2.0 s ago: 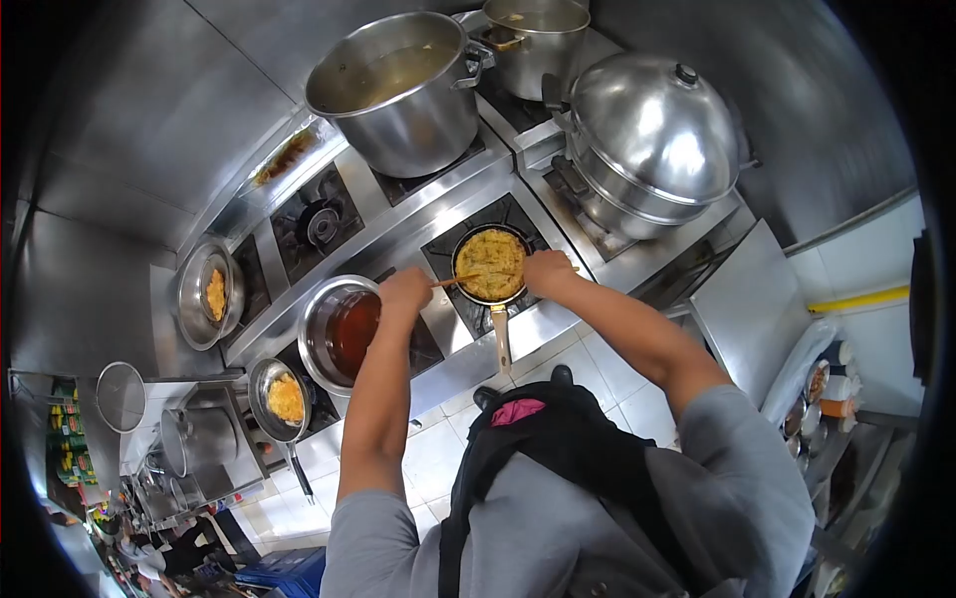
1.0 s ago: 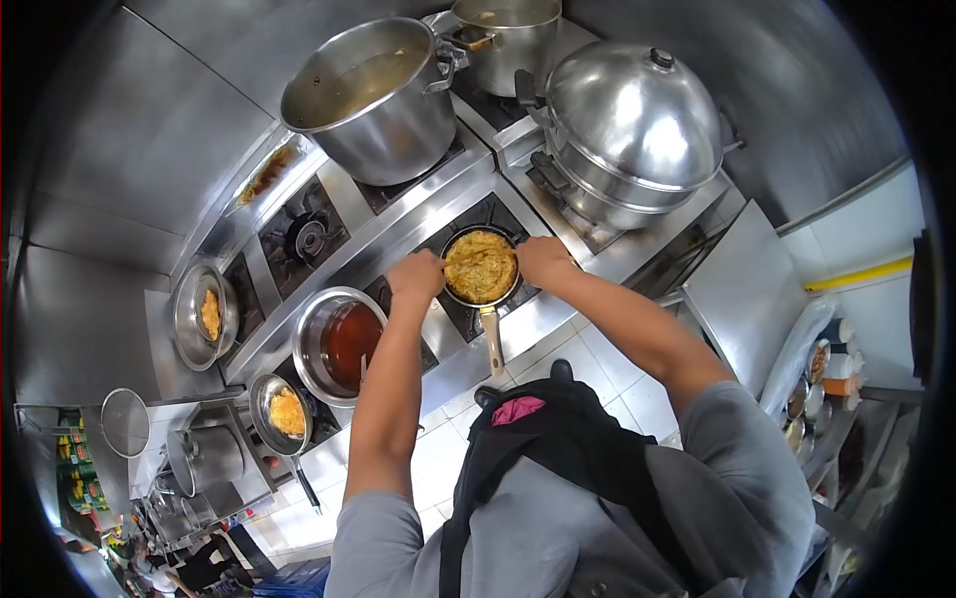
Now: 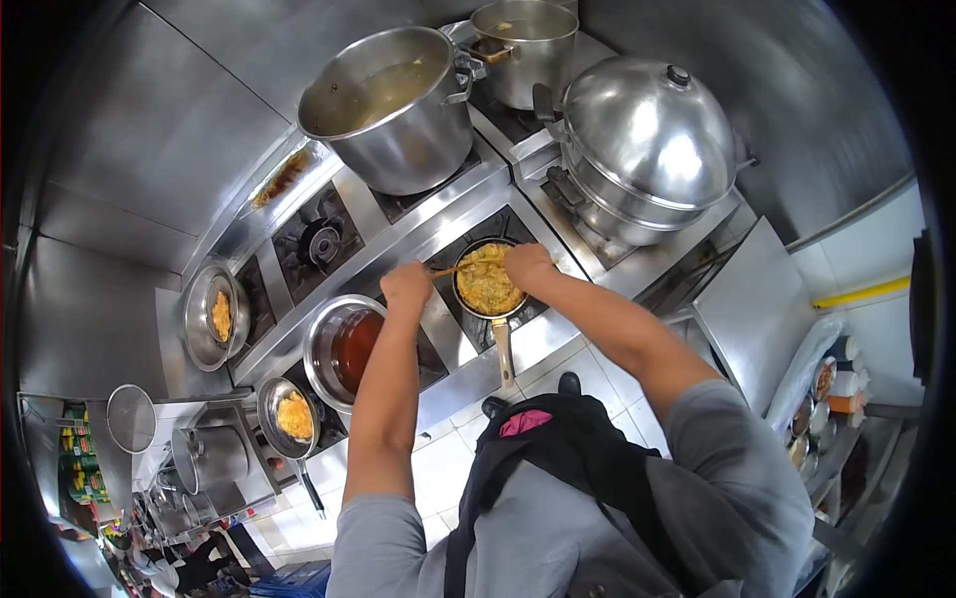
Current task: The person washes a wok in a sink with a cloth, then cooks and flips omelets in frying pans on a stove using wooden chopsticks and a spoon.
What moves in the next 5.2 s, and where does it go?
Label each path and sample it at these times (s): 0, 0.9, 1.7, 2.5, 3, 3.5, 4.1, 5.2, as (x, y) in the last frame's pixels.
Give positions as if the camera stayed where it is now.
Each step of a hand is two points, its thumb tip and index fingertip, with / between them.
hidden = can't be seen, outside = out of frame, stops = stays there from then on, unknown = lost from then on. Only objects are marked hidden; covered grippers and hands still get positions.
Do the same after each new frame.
wooden chopstick: (447, 271) (467, 306) (462, 316) (469, 282) (476, 281) (476, 270) (448, 303) (459, 309)
wooden chopstick: (499, 263) (529, 293) (519, 311) (505, 280) (529, 274) (523, 261) (516, 289) (510, 300)
left hand: (430, 270)/(417, 270) (440, 310)/(450, 303) (436, 322)/(440, 316) (442, 288)/(432, 290) (451, 285)/(450, 282) (451, 273)/(443, 273) (422, 313)/(420, 307) (434, 303)/(430, 305)
right hand: (517, 266)/(517, 264) (558, 292)/(558, 289) (539, 296)/(540, 294) (529, 284)/(530, 280) (557, 277)/(558, 275) (546, 259)/(548, 258) (537, 286)/(537, 286) (531, 301)/(532, 298)

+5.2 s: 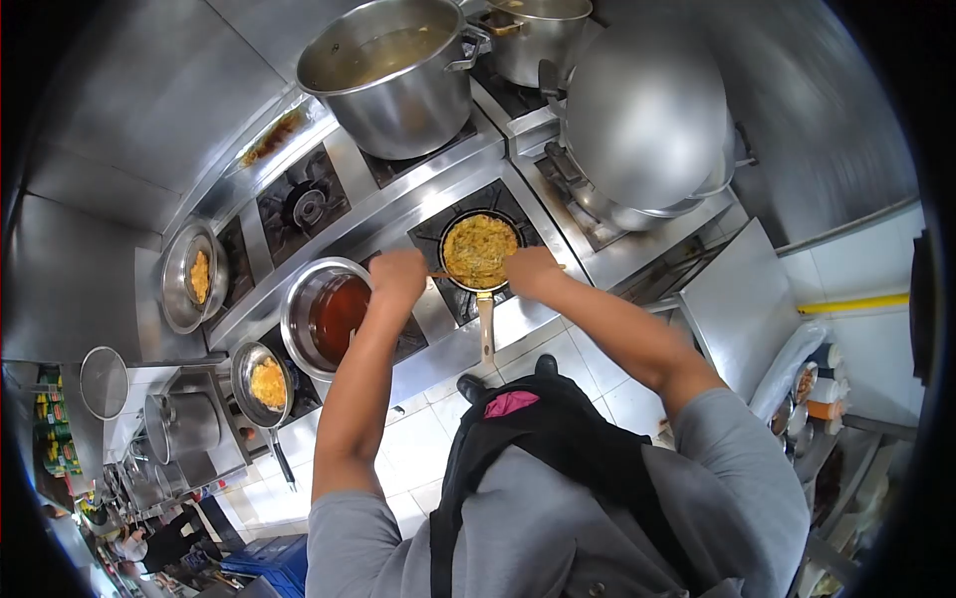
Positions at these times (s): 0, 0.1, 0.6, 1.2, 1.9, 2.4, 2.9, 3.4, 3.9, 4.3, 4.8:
wooden chopstick: (445, 275) (446, 278) (417, 260) (507, 311) (578, 319) (604, 357) (632, 381) (608, 357) (500, 364) (529, 384) (576, 361)
wooden chopstick: (497, 271) (494, 270) (499, 264) (518, 306) (587, 315) (614, 355) (638, 380) (613, 357) (504, 365) (532, 385) (579, 359)
long metal serving spoon: (353, 338) (353, 338) (348, 347) (344, 355) (344, 358) (343, 369) (354, 336) (465, 292) (449, 285) (428, 286) (428, 314)
left hand: (420, 268)/(416, 269) (425, 269)/(418, 270) (393, 273)/(397, 267) (348, 377)/(336, 376) (350, 405)/(345, 396) (346, 420)/(341, 409) (340, 397)/(335, 380) (448, 342)/(442, 327) (433, 338)/(426, 318) (432, 345)/(418, 327) (402, 404)/(399, 398)
right hand: (519, 273)/(520, 271) (514, 274)/(515, 272) (506, 266)/(511, 261) (505, 312)/(513, 325) (575, 318)/(582, 328) (603, 359)/(604, 371) (629, 387)/(628, 396) (595, 361)/(597, 372) (490, 354)/(483, 357) (521, 371)/(512, 376) (564, 365)/(553, 370)

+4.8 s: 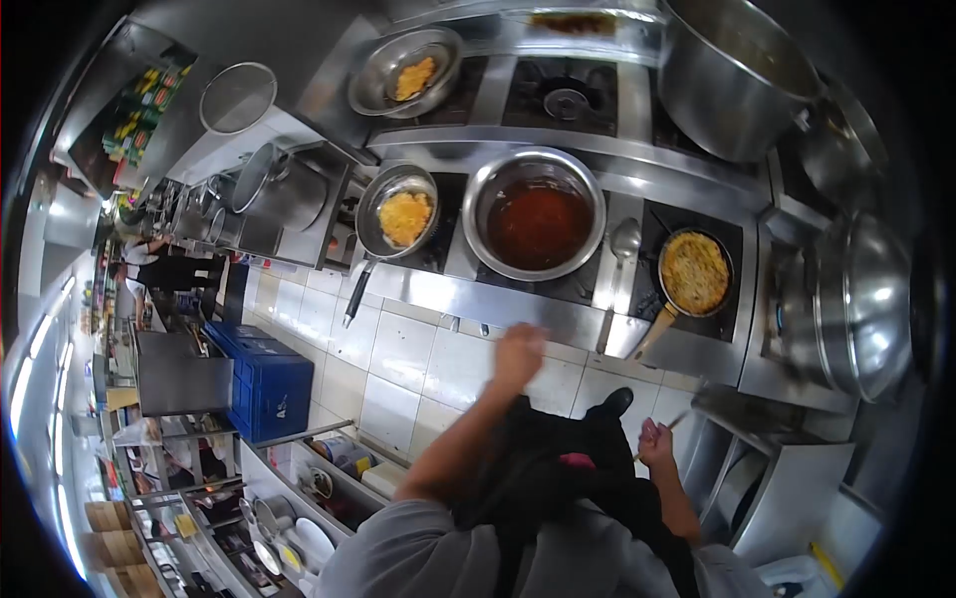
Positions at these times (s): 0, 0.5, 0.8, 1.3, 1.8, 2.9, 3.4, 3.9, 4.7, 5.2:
wooden chopstick: (671, 425) (539, 362) (395, 263) (443, 311) (604, 435) (401, 236) (385, 209) (396, 211) (374, 215) (396, 243)
wooden chopstick: (674, 425) (542, 362) (397, 263) (445, 312) (605, 438) (405, 235) (387, 207) (399, 208) (376, 214) (399, 242)
long metal serving spoon: (617, 280) (617, 280) (617, 280) (617, 279) (617, 279) (336, 232) (341, 235) (360, 237) (326, 225) (341, 230)
plain yellow omelet: (403, 217) (403, 217) (403, 217) (403, 217) (403, 217) (403, 217) (403, 217) (403, 212) (371, 215) (380, 224)
left hand: (538, 338)/(540, 330) (444, 370)/(456, 364) (382, 324)/(395, 315) (236, 259)/(243, 259) (612, 341)/(600, 321) (310, 248)/(313, 241) (319, 231)/(310, 239) (330, 247)/(335, 250) (294, 235)/(300, 233) (309, 246)/(311, 245)
right hand: (659, 418)/(649, 414) (508, 370)/(509, 377) (381, 288)/(382, 299) (437, 345)/(440, 351) (581, 440)/(578, 434) (413, 269)/(418, 257) (396, 231)/(410, 225) (406, 224)/(415, 222) (385, 227)/(391, 224) (399, 258)/(410, 258)

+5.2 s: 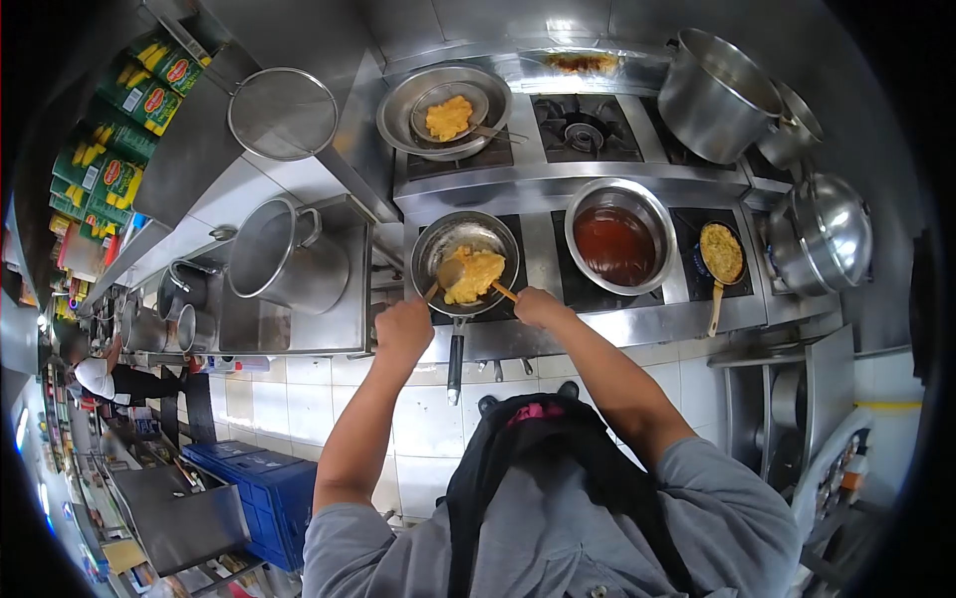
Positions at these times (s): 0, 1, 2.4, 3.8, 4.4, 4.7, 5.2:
wooden chopstick: (503, 290) (508, 375) (634, 442) (604, 526) (579, 529) (567, 530) (630, 489)
wooden chopstick: (506, 289) (510, 377) (638, 445) (605, 527) (580, 531) (569, 532) (632, 490)
left hand: (416, 313)/(413, 312) (403, 328)/(398, 312) (427, 317)/(424, 304) (545, 357)/(550, 348) (484, 333)/(482, 330) (419, 312)/(408, 307) (426, 297)/(414, 294)
right hand: (518, 305)/(520, 303) (495, 365)/(486, 362) (619, 436)/(609, 437) (582, 526)/(576, 518) (552, 525)/(556, 519) (547, 531)/(543, 530) (608, 499)/(602, 498)

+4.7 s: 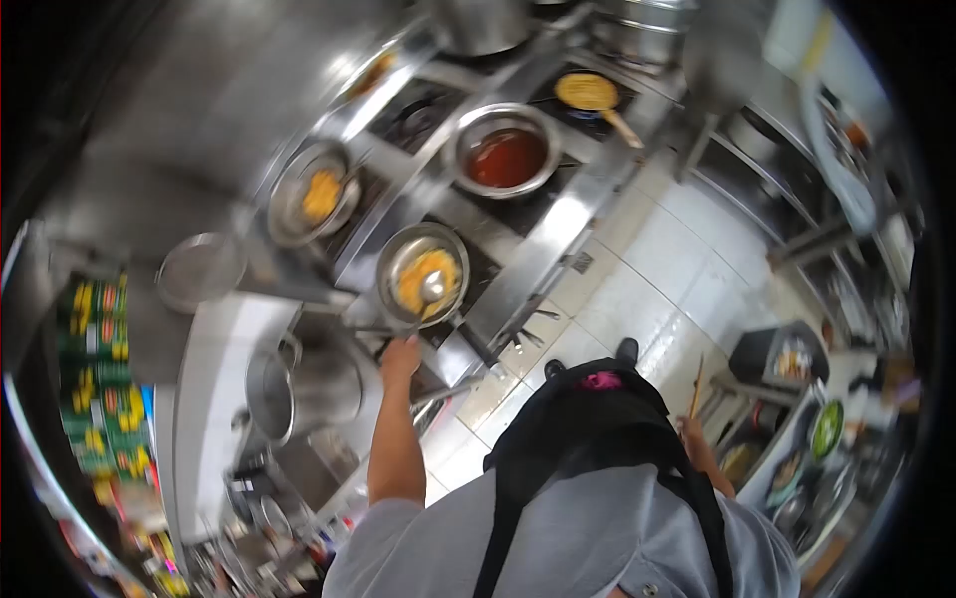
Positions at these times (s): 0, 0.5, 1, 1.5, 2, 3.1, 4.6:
wooden chopstick: (695, 396) (706, 314) (705, 336) (706, 310) (703, 318) hidden (644, 373)
wooden chopstick: (698, 396) (709, 313) (708, 335) (709, 308) (706, 317) hidden (649, 371)
long metal serving spoon: (424, 308) (415, 303) (420, 303) (404, 319) (401, 316) (499, 254) (499, 254)
left hand: (411, 335)/(402, 341) (409, 321)/(401, 330) (413, 324)/(407, 336) (396, 338)/(389, 349) (395, 346)/(388, 354) (538, 345)/(540, 337) (442, 490)/(447, 490)
right hand: (681, 413)/(677, 416) (699, 339)/(693, 343) (703, 360)/(697, 364) (702, 336)/(696, 339) (704, 341)/(696, 345) (696, 317)/(692, 323) (649, 392)/(649, 396)

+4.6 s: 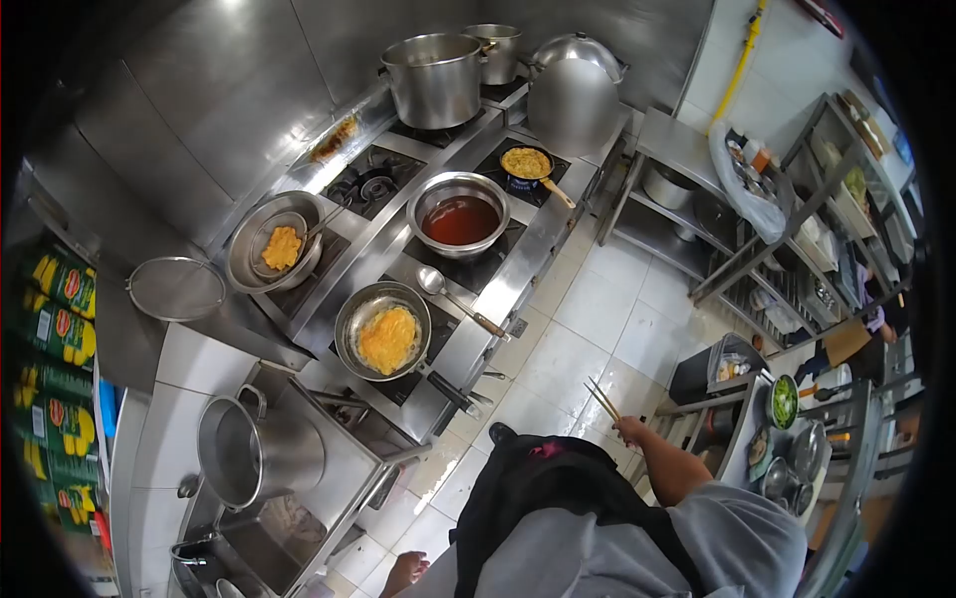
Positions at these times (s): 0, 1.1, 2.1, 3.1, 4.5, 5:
wooden chopstick: (603, 404) (511, 575) outside (503, 582) outside outside
wooden chopstick: (608, 401) (516, 575) outside (507, 580) outside outside
left hand: (419, 550)/(424, 550) (304, 526)/(305, 513) (324, 506)/(324, 503) (258, 536)/(258, 531) (307, 515)/(305, 505) unknown
right hand: (612, 419)/(612, 423) (510, 591)/(509, 592) outside outside outside unknown

